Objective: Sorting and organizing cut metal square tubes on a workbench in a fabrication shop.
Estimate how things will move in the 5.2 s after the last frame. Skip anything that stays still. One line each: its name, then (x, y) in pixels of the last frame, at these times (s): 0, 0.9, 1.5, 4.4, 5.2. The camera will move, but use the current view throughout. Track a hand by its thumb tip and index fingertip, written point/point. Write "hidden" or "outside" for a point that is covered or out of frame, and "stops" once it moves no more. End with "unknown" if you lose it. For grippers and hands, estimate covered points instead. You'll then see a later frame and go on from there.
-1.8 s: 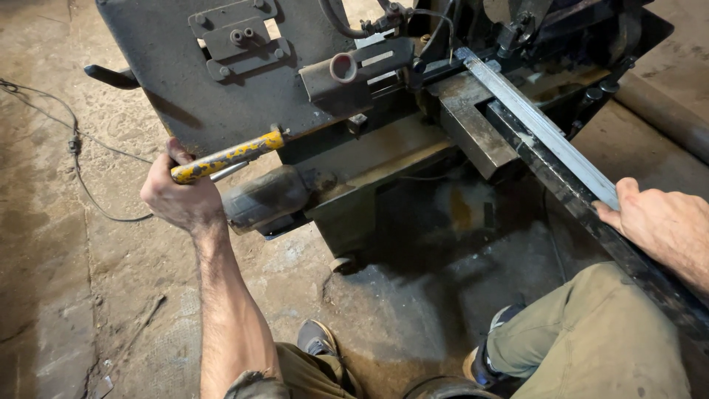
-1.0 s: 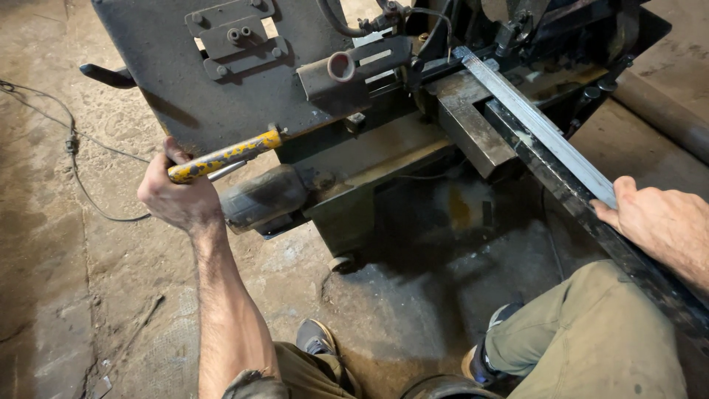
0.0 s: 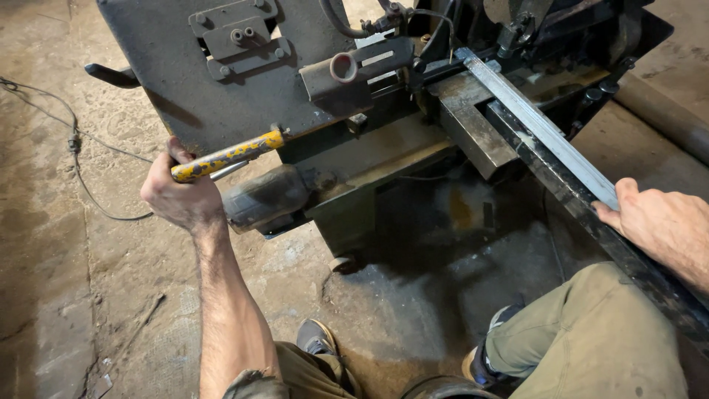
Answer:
bundle of steel bars: (563, 152) (566, 153) (568, 154) (604, 162) (585, 173)
grey band saw arm with yellow handle: (276, 74) (280, 73) (282, 74) (311, 86) (311, 86)
left hand: (173, 135)/(189, 163) (176, 133)/(190, 161) (178, 134)/(193, 163) (265, 225)/(261, 222) (309, 210)/(317, 221)
right hand: (597, 210)/(638, 201) (600, 211)/(640, 204) (603, 212)/(643, 204) (639, 220)/(664, 220) (607, 221)/(642, 209)

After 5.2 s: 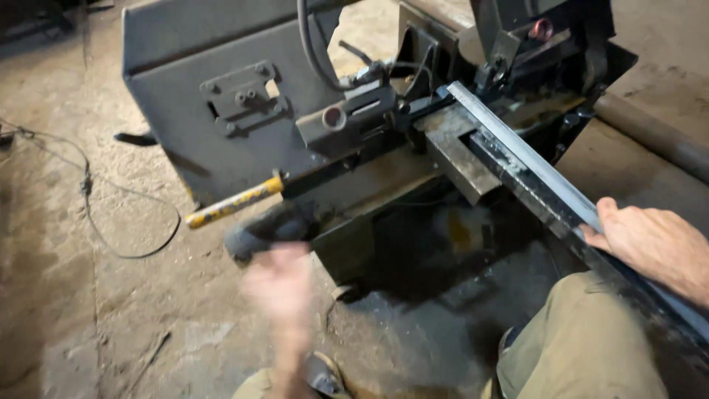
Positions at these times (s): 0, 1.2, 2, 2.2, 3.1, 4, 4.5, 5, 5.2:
bundle of steel bars: (559, 186) (333, 109) outside outside outside outside outside outside outside
left hand: (282, 246)/(292, 255) (390, 67)/(362, 77) outside outside outside outside outside outside outside
right hand: (583, 234)/(618, 220) (449, 196)/(444, 174) (60, 171)/(56, 168) outside outside outside outside outside outside

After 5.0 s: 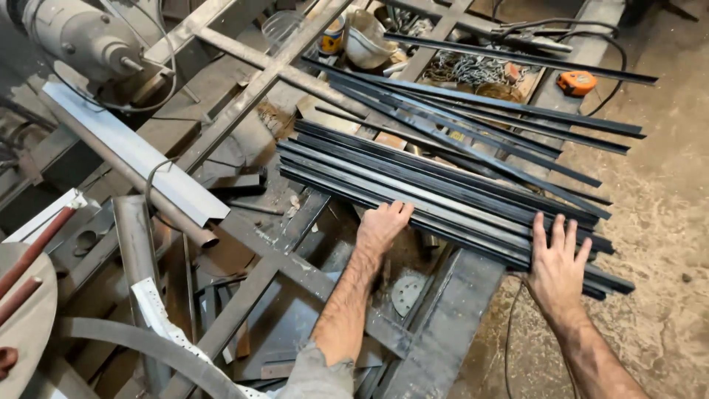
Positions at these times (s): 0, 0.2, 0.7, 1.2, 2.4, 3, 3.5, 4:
bundle of steel bars: (440, 228) (438, 213) stops
pile of dark steel bars: (449, 197) (446, 180) (442, 174) stops
black steel bar: (521, 58) (521, 58) (521, 58) (516, 57) (510, 93) (523, 91) (508, 90) (503, 97)
left hand: (404, 220)/(404, 211) (406, 214)/(406, 201) (425, 239)/(411, 237) (431, 269)/(416, 270) (560, 285)/(545, 286) (562, 237)/(546, 241) (561, 235)/(545, 242) (578, 229)/(561, 235)
right hand: (525, 266)/(541, 213) (525, 246)/(539, 196) (569, 206)/(587, 154) (614, 107)/(624, 76) (599, 107)/(598, 102) (595, 106)/(602, 99) (584, 113)/(577, 99) (576, 128)/(565, 118)

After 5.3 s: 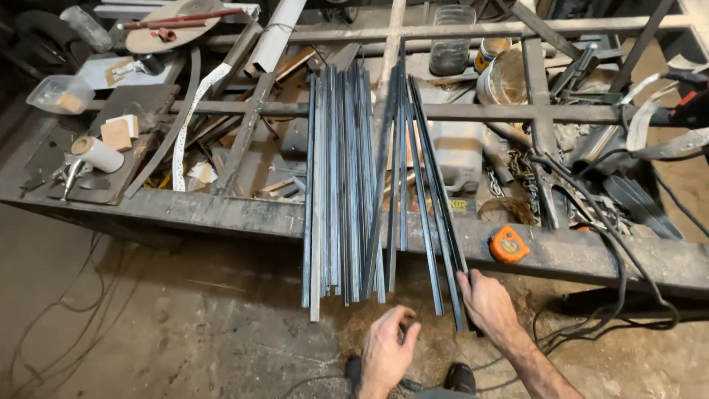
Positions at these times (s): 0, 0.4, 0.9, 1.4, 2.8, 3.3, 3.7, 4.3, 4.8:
black steel bar: (442, 199) (440, 202) (442, 204) (451, 205) (447, 203) (443, 201) (449, 202) (450, 201) (465, 211)
left hand: (419, 329)/(413, 322) (423, 335)/(415, 326) (442, 309)/(437, 303) (440, 309)/(434, 314) (428, 315)/(419, 317) (425, 315)/(416, 309) (418, 320)/(410, 312) (465, 327)/(461, 327) (465, 328)/(456, 326)
right hand: (461, 275)/(474, 287) (451, 271)/(468, 281) (452, 271)/(468, 277) (464, 264)/(474, 266) (444, 267)/(451, 278) (438, 266)/(445, 272) (452, 259)/(458, 268) (458, 257)/(470, 273) (477, 256)/(484, 278)

